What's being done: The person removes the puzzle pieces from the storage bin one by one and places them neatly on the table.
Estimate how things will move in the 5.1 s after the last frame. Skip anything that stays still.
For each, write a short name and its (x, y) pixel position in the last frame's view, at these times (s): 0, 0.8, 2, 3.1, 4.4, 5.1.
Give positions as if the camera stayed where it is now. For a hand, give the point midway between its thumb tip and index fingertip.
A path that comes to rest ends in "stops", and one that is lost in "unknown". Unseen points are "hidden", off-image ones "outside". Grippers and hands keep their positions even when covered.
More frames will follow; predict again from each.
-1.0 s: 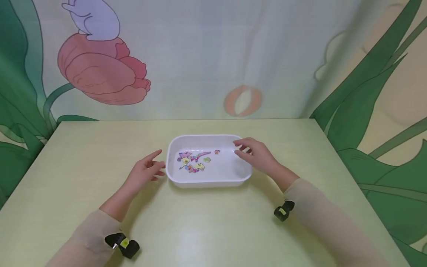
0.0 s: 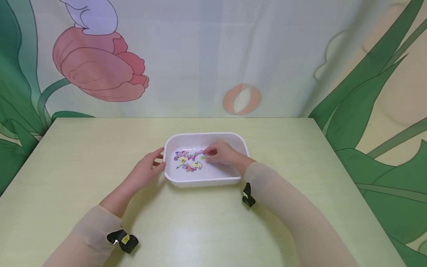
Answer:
small green puzzle piece: (204, 158) (204, 157) (226, 151) (244, 148) (253, 147) (252, 148)
left hand: (169, 154) (183, 157) unknown
right hand: (205, 155) (205, 157) (226, 150) (243, 149) (252, 146) (251, 147)

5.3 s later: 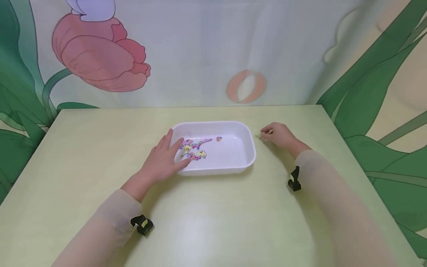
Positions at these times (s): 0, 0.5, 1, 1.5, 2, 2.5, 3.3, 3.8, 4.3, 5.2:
small pink-orange puzzle piece: (219, 139) (219, 139) (219, 139) (219, 139) (219, 139) (219, 139) (215, 138) (222, 136) (237, 134) (265, 133)
right hand: (257, 133) (261, 126) (247, 125) (230, 126) (216, 130) (218, 141) (212, 140) (220, 138) (234, 135) (259, 133)

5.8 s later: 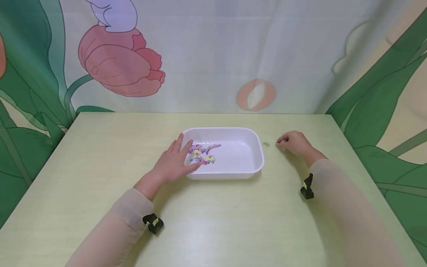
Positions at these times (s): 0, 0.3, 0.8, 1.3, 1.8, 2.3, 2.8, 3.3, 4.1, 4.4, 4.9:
pale yellow dinosaur puzzle piece: (211, 159) (211, 159) (211, 159) (211, 159) (211, 159) (211, 159) (210, 159) (214, 154) (228, 147) (235, 147) (246, 146)
right hand: (272, 143) (271, 140) (259, 131) (240, 131) (217, 144) (213, 158) (210, 160) (213, 154) (227, 148) (234, 148) (244, 147)

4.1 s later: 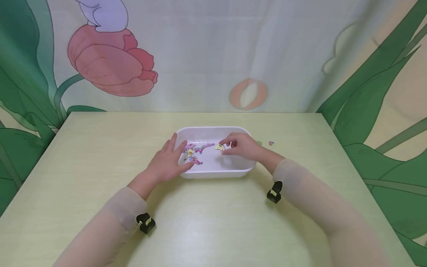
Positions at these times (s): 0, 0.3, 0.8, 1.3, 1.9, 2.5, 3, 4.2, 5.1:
pale yellow dinosaur puzzle piece: (221, 148) (228, 147) (238, 146) (251, 145) (268, 141) (278, 142) (282, 143) hidden (281, 144)
right hand: (220, 148) (227, 148) (237, 147) (248, 146) (264, 141) (273, 142) (276, 143) (249, 134) (205, 144)

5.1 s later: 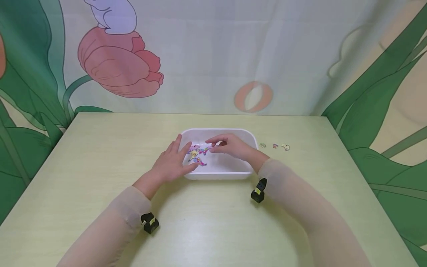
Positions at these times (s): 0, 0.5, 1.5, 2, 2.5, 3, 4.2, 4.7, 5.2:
magenta dinosaur puzzle piece: (203, 164) (203, 164) (201, 164) (202, 162) (204, 155) (221, 149) (266, 141) (282, 143) (295, 146)
right hand: (209, 146) (204, 160) (203, 164) (204, 163) (205, 155) (222, 150) (262, 142) (278, 143) (287, 145)

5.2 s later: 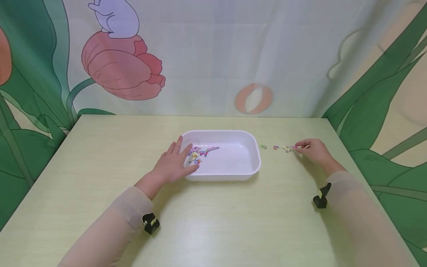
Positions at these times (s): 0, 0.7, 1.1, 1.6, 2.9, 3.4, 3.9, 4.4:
right hand: (288, 147) (291, 149) (288, 142) (263, 133) (202, 153) (202, 161) stops

